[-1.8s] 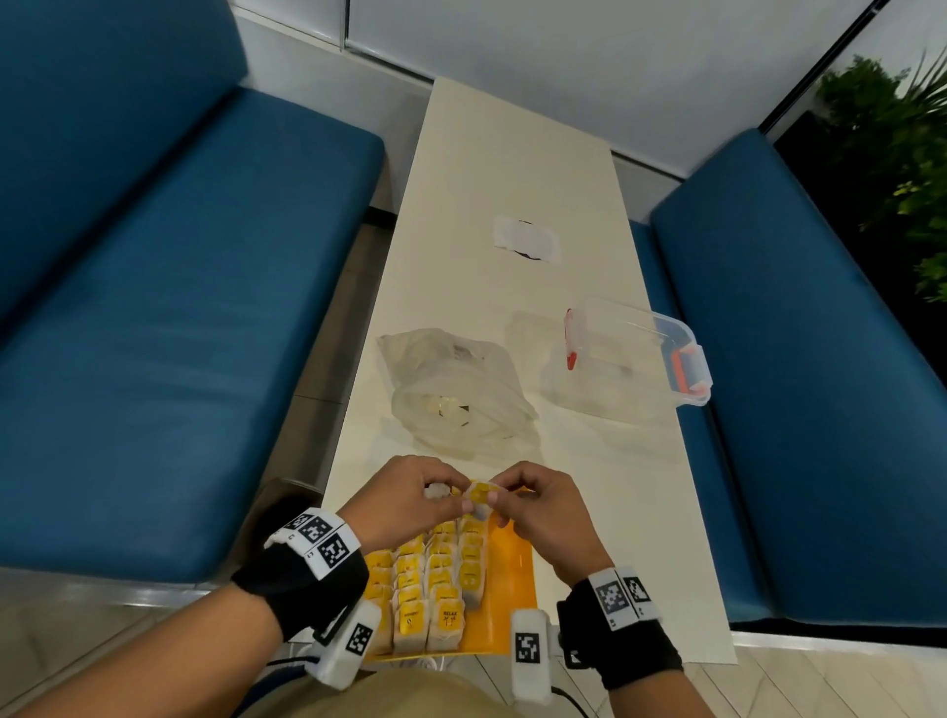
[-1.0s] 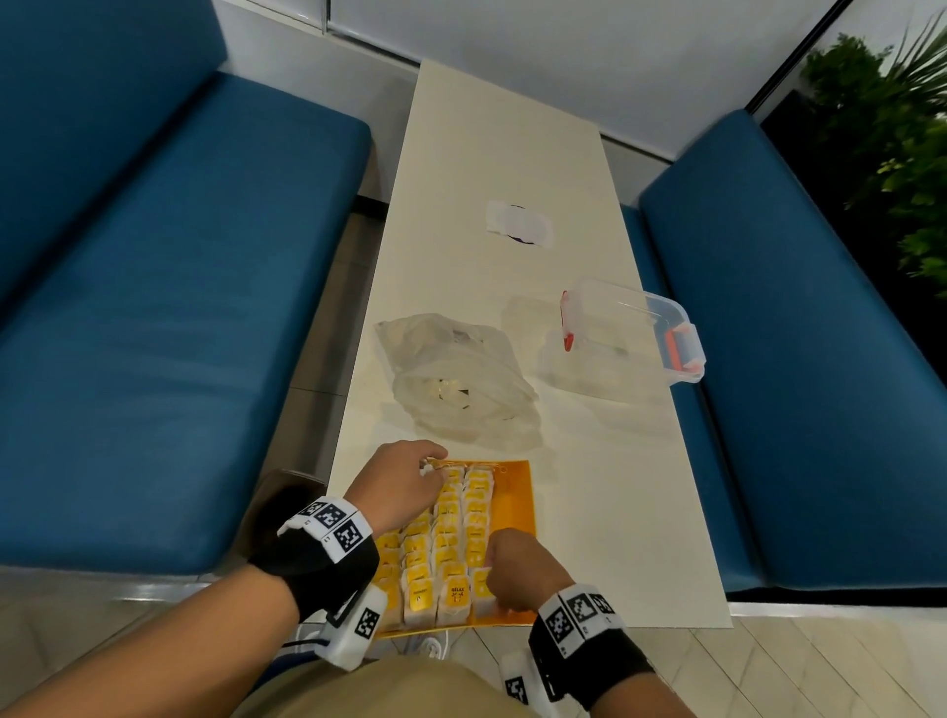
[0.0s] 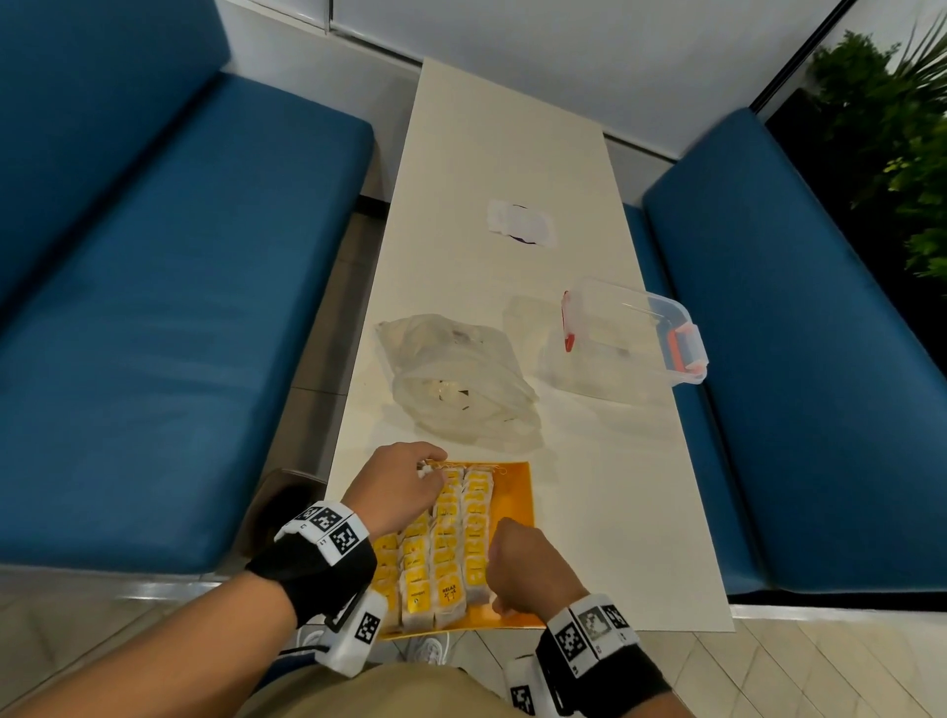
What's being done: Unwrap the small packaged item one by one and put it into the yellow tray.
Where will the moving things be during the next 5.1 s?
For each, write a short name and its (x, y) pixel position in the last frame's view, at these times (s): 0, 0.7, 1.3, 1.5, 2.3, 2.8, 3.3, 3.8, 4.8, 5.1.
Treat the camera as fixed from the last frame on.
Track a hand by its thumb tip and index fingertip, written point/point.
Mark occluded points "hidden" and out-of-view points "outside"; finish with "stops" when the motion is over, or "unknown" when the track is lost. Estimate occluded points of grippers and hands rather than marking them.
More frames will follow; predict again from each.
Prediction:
yellow-tagged tea bag: hidden hidden hidden (455, 483) (476, 473) (490, 479) (484, 584) (478, 589) stops
small bunch of tea bags: (426, 466) (428, 477) (434, 493) (424, 498) (436, 464) (425, 457) (423, 460) (425, 460) (438, 484) (443, 495)
left hand: (442, 465)/(446, 450) (441, 424)/(456, 448) (454, 423)/(481, 458) (461, 462)/(477, 469) (472, 476)/(463, 475) (453, 450)/(458, 448) (448, 457)/(448, 438) (450, 458)/(450, 440) (439, 415)/(472, 441) (461, 426)/(491, 450)
right hand: (501, 564)/(494, 555) (483, 578)/(461, 586) (455, 490)/(453, 476) (468, 486)/(467, 478) (486, 474)/(489, 471) (502, 479)/(507, 480) (494, 569)/(491, 566) (489, 598)/(482, 569) (475, 472)/(477, 470) (455, 476)/(454, 477)

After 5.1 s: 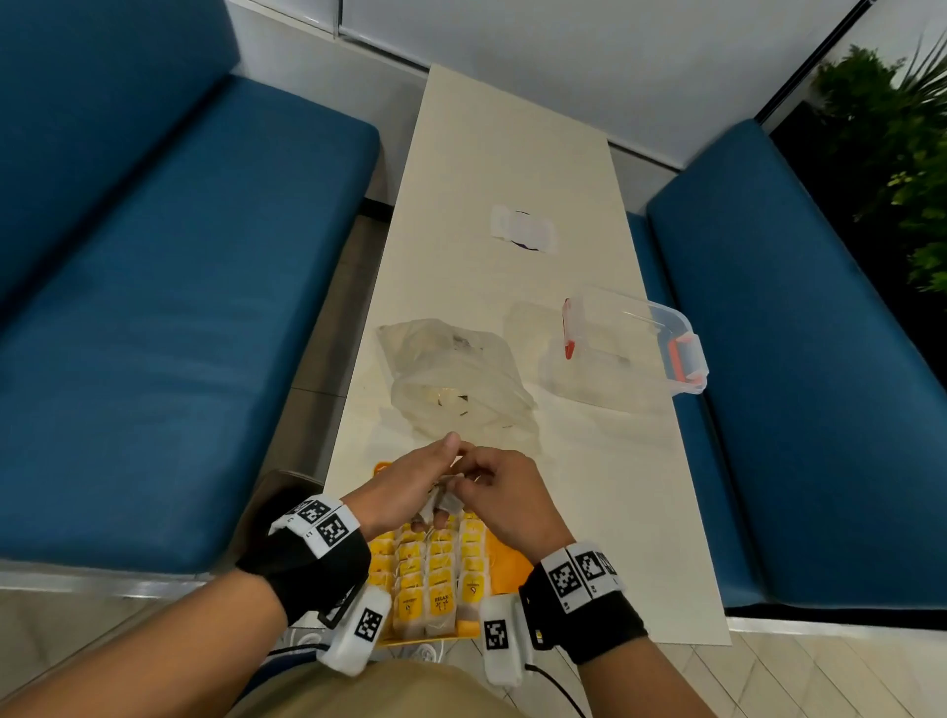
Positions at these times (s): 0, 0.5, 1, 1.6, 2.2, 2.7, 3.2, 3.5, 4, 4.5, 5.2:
yellow-tagged tea bag: hidden (463, 474) (472, 479) (482, 498) (472, 608) stops
small bunch of tea bags: (438, 500) (425, 499) (419, 500) hidden hidden hidden (421, 495) (432, 491) hidden hidden hidden
left hand: (458, 432)/(487, 456) (459, 481)/(455, 489) (455, 475)/(472, 455) (465, 486)/(471, 470) (447, 477)/(444, 446) (440, 446)/(444, 456) (424, 415)/(458, 447) (442, 407)/(482, 445) (467, 490)/(472, 480) (459, 469)/(464, 458) (458, 455)/(462, 454)
right hand: (451, 482)/(450, 483) (490, 485)/(475, 448) (483, 474)/(483, 470) (493, 500)/(496, 496) (485, 607)/(478, 597) (486, 595)/(491, 558) (452, 507)/(458, 501) (437, 482)/(434, 483) (475, 473)/(487, 483) (474, 485)/(475, 450) (474, 485)/(484, 465)

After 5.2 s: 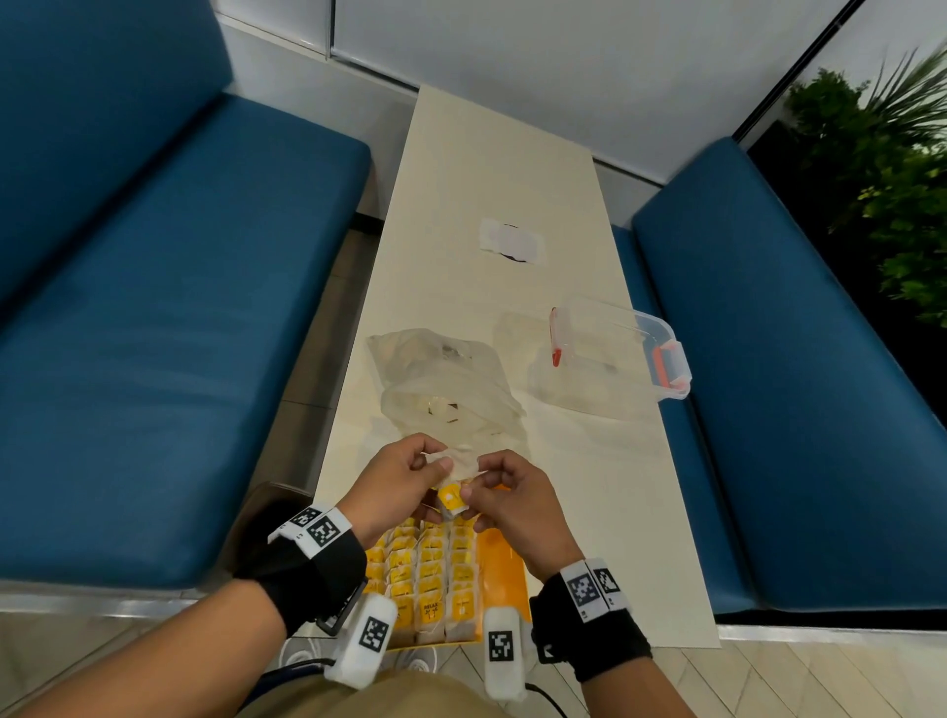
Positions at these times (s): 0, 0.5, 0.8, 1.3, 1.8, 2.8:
yellow-tagged tea bag: (453, 493) (461, 491) (481, 485) (491, 497) (491, 494) hidden
yellow-tagged tea bag: hidden (438, 456) (427, 456) (427, 467) (427, 470) (480, 465)
left hand: (448, 460)/(452, 459) (447, 458)/(449, 456) (431, 456)/(432, 459) (427, 464)/(426, 472) (425, 466)/(425, 471) (439, 439)/(445, 444)
right hand: (464, 490)/(474, 470) (464, 493)/(472, 487) (499, 487)/(499, 488) (503, 489)/(502, 493) (492, 487)/(508, 492) (501, 461)/(492, 457)

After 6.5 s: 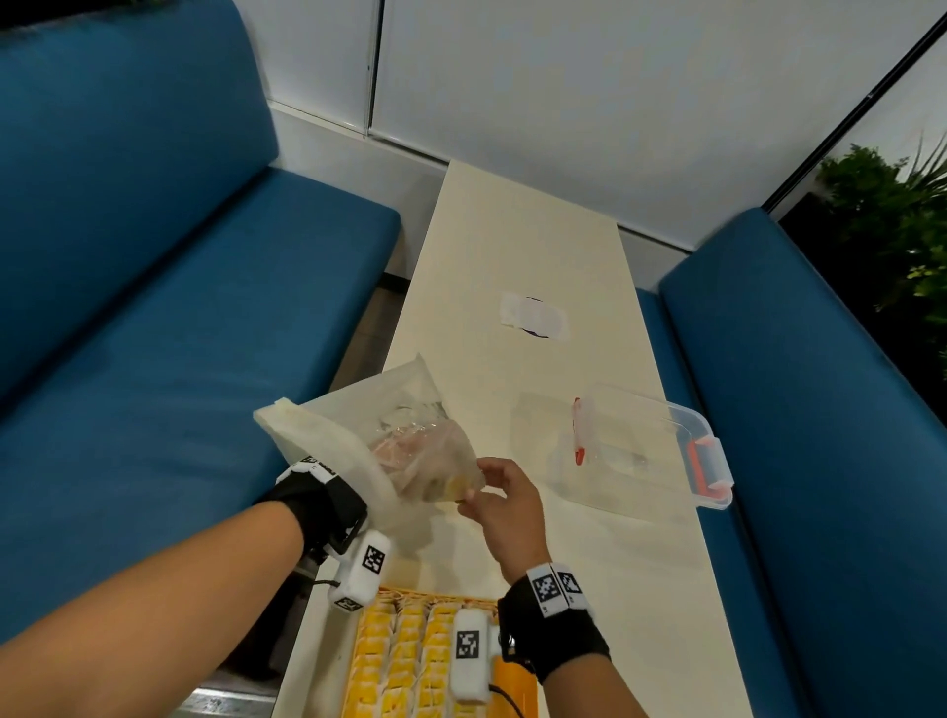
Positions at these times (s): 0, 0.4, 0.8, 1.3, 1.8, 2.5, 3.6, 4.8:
translucent plastic bag: (382, 438) (402, 439) (401, 445) (401, 425) (470, 454) (481, 469) stops
handful of tea bags: hidden hidden hidden hidden (425, 530) (429, 593) (433, 540) (407, 593)
right hand: (468, 495)/(472, 470) (464, 482)/(462, 467) (489, 481)/(495, 475) (434, 473)/(444, 447) (521, 463)/(515, 466) (427, 597)/(415, 553) (427, 593)/(448, 575) (513, 651)/(502, 649)

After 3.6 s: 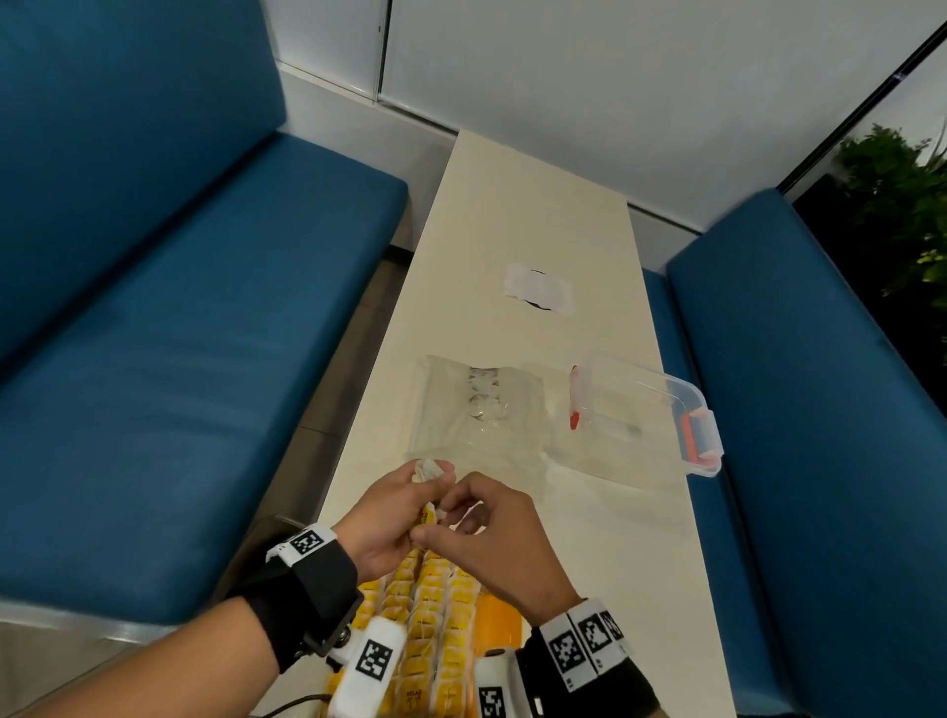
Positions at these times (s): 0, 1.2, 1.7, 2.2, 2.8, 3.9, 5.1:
handful of tea bags: (429, 489) (402, 536) (400, 536) (421, 539) (418, 544) (402, 543) (431, 553)
left hand: (451, 472)/(458, 470) (426, 505)/(436, 510) (418, 487)/(435, 512) (414, 463)/(461, 514) (437, 479)/(459, 520) (426, 503)/(441, 523) (431, 468)/(478, 523)
right hand: (421, 530)/(441, 516) (501, 595)/(491, 594) (503, 561)/(501, 566) (438, 525)/(431, 502) (436, 521)/(432, 517) (501, 610)/(496, 610) (436, 538)/(425, 516)

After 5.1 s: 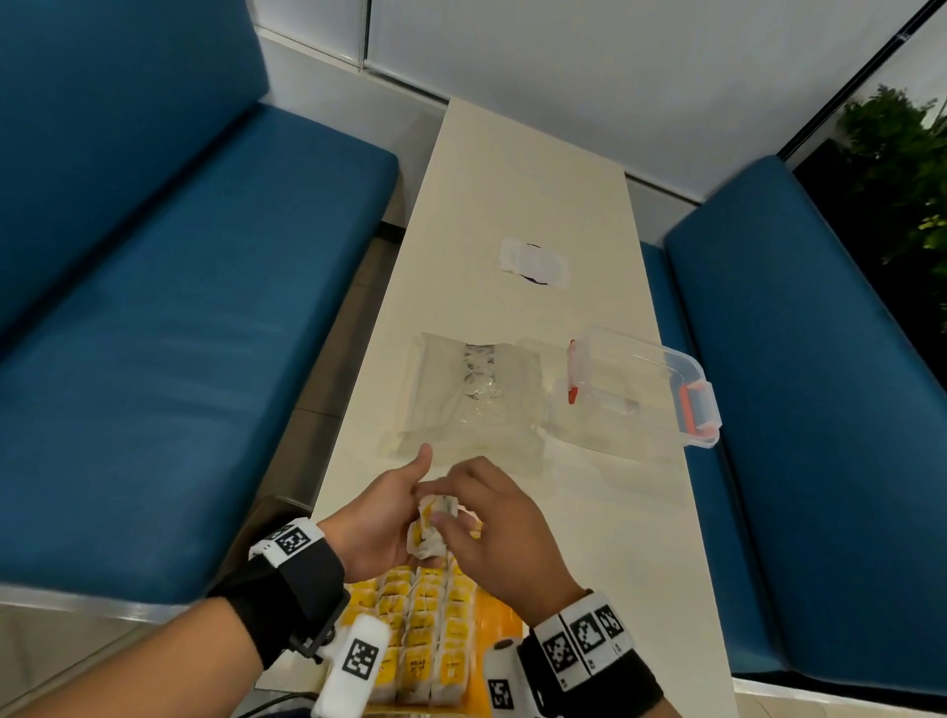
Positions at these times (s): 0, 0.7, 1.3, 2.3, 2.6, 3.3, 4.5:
handful of tea bags: (431, 529) (430, 535) (429, 518) (414, 528) (410, 532) (419, 523) (436, 514)
yellow-tagged tea bag: hidden hidden (466, 512) (491, 587) stops
left hand: (429, 445)/(477, 499) (462, 471)/(478, 507) (458, 523)/(462, 502) (441, 507)/(447, 509) (441, 508)/(448, 513) (417, 443)/(462, 505) (468, 522)/(474, 507)
right hand: (435, 514)/(424, 493) (460, 509)/(451, 501) (484, 510)/(490, 511) (500, 559)/(498, 571) (501, 547)/(501, 552) (478, 516)/(481, 496) (490, 497)/(483, 495)

